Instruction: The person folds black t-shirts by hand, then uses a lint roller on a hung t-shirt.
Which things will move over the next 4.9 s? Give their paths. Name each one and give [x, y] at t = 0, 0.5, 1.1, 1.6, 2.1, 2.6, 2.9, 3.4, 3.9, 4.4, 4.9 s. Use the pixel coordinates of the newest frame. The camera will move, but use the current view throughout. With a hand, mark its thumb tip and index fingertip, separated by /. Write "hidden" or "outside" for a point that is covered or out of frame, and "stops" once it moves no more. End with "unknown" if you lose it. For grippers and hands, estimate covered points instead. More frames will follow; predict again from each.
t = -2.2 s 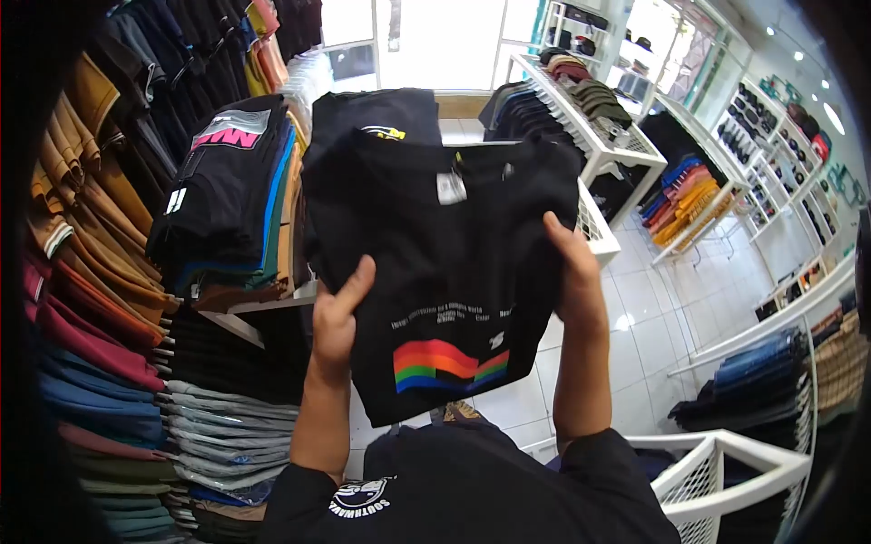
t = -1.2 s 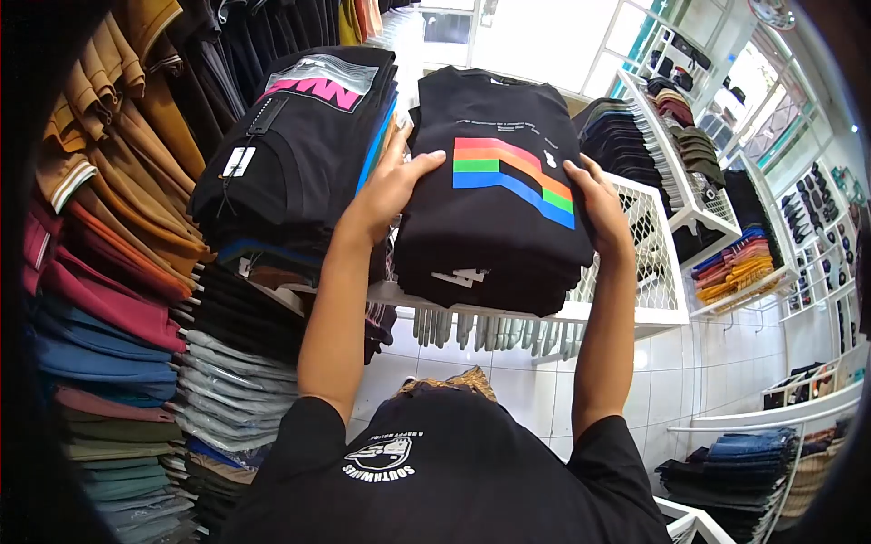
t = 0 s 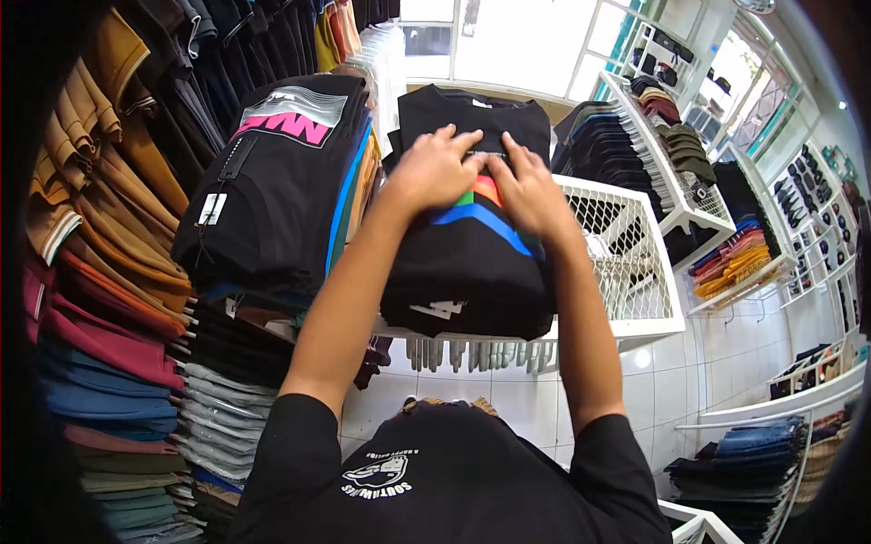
left hand: [477, 156]/[471, 133] [465, 121]/[439, 105] [468, 228]/[467, 188] [478, 264]/[478, 227] [444, 359]/[434, 314] [342, 474]/[339, 453] [331, 466]/[330, 449] [327, 346]/[318, 325] [325, 354]/[315, 330] [327, 357]/[324, 336] [330, 357]/[327, 339]
right hand: [491, 169]/[498, 141] [483, 123]/[518, 111] [517, 245]/[529, 205] [526, 284]/[539, 241] [519, 348]/[542, 315] [363, 470]/[367, 459] [354, 454]/[357, 444] [346, 340]/[363, 329] [338, 341]/[356, 325] [330, 336]/[358, 320] [334, 337]/[363, 322]

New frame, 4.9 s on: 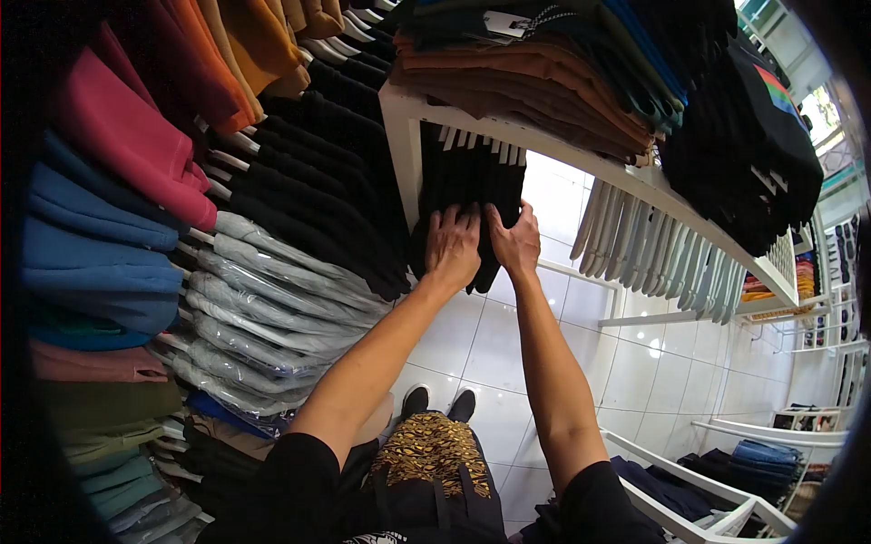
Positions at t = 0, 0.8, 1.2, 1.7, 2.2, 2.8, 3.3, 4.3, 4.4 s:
black t-shirt on white hanger: hidden [542, 223] [555, 224] [560, 227] [545, 270] [579, 515] outside hidden hidden
left hand: [473, 235]/[473, 208] [532, 210]/[514, 169] [544, 218]/[530, 177] [546, 228]/[528, 187] [519, 299]/[508, 263] [625, 481]/[656, 469] outside unknown
right hand: [488, 207]/[525, 199] [543, 222]/[545, 215] [554, 225]/[555, 220] [561, 215]/[561, 227] [543, 295]/[548, 302] [594, 543]/[601, 543] unknown

